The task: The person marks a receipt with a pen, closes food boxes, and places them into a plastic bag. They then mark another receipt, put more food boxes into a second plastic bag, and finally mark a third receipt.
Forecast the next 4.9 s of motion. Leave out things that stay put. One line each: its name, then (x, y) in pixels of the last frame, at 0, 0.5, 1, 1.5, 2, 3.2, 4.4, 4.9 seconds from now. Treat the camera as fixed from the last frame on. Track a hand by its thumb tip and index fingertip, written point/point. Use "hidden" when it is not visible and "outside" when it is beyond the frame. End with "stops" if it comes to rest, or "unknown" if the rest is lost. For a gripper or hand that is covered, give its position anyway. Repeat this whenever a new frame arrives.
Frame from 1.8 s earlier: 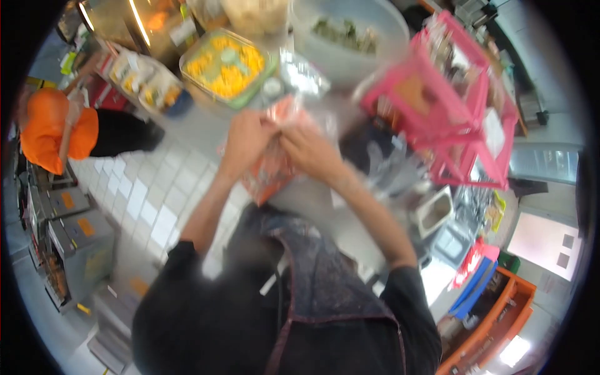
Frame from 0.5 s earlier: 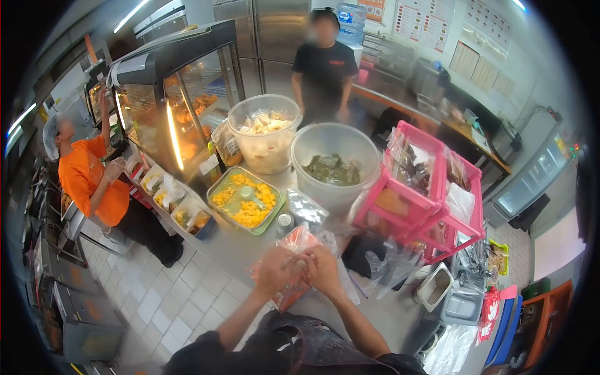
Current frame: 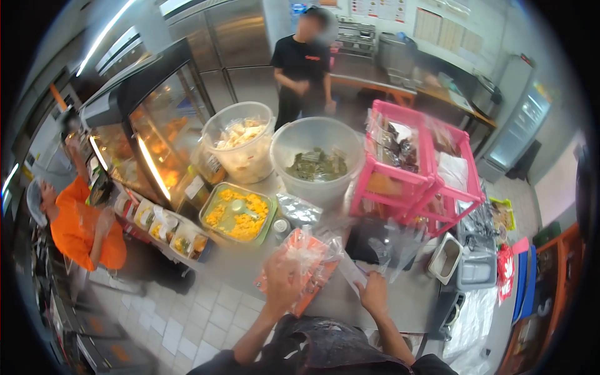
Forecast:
long white paper receipt: (351, 270) (355, 285) (409, 325) (436, 358) (426, 365) (271, 282) (267, 280) (267, 280)
left hand: (300, 271)/(299, 267) (355, 299)/(357, 303) (416, 320)/(415, 318) (439, 352)/(438, 355) (440, 349)/(438, 356) (272, 260)/(276, 257) (440, 347)/(443, 352) (446, 342)/(446, 343)
right hand: (355, 281)/(361, 278) (362, 304)/(363, 307) (446, 338)/(455, 337) (450, 362)/(444, 366) outside (314, 281)/(319, 280) (450, 343)/(457, 338) outside

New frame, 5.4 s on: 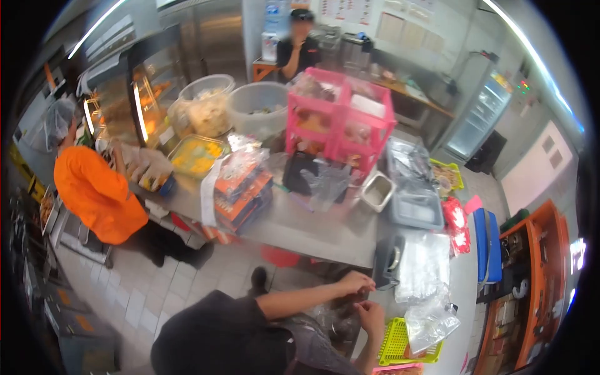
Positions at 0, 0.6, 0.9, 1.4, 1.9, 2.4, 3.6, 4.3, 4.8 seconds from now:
clear plastic bag of orange food boxes: (240, 190) (238, 184) (245, 191) (235, 181) (268, 191) (450, 276) (443, 286) stops
long white paper receipt: (208, 192) (208, 192) (208, 192) (215, 183) (237, 185) (463, 254) (444, 266) stops
purple pen: (302, 203) (302, 203) (302, 203) (302, 203) (302, 203) (302, 203) (302, 203) (300, 202) (281, 215)
left hand: (370, 282)/(372, 284) (192, 195)/(195, 192) (210, 194)/(213, 191) (202, 185)/(209, 190) (211, 194)/(217, 196) (333, 235)/(383, 255) (274, 246)/(282, 248) (252, 257)/(257, 246) (195, 212)/(194, 205)
right hand: (356, 305)/(359, 305) (218, 207)/(225, 209) (236, 205)/(246, 205) (232, 175)/(246, 169) (252, 179)/(255, 169) (472, 257)/(474, 248) (323, 231)/(335, 219) (300, 209)/(308, 199) (273, 213)/(281, 213)

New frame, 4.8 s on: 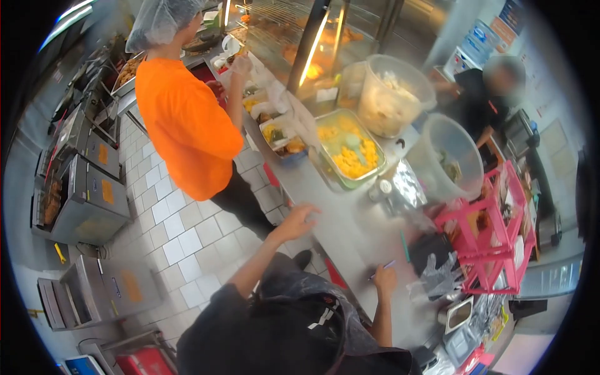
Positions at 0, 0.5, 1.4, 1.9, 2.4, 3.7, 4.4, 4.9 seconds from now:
long white printed receipt: (277, 96) (277, 96) (277, 96) (315, 127) (416, 199) (424, 268) (382, 258) (382, 258)
purple pen: (382, 270) (364, 261) (400, 233) (394, 239) (448, 213) (480, 285) (400, 269) (402, 269)
left hand: (314, 222)/(318, 212) (276, 127)/(271, 117) (361, 124)/(360, 112) (317, 136)/(305, 127) (401, 226)/(409, 190) (400, 283)/(429, 261) (360, 274)/(387, 251) (362, 273)/(387, 251)
right hand: (380, 267)/(386, 271) (365, 258)/(363, 267) (388, 238)/(379, 246) (385, 241)/(380, 248) (415, 212)/(426, 223) (469, 272)/(458, 270) (390, 265)/(389, 268) (389, 265)/(390, 267)

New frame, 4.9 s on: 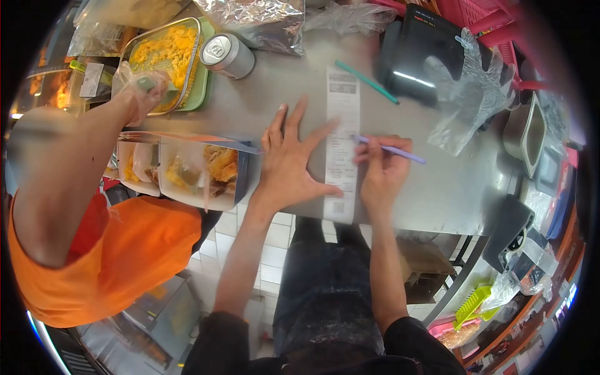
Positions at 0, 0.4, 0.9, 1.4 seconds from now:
purple pen: (390, 149) (394, 149) (380, 143) (342, 104)
left hand: (334, 191)/(339, 123) (335, 191)/(338, 124) (337, 183)/(338, 128) (280, 192)/(248, 169)
right hand: (366, 142)/(370, 143) (371, 147)/(375, 147) (360, 144)/(381, 130) (342, 120)/(380, 92)

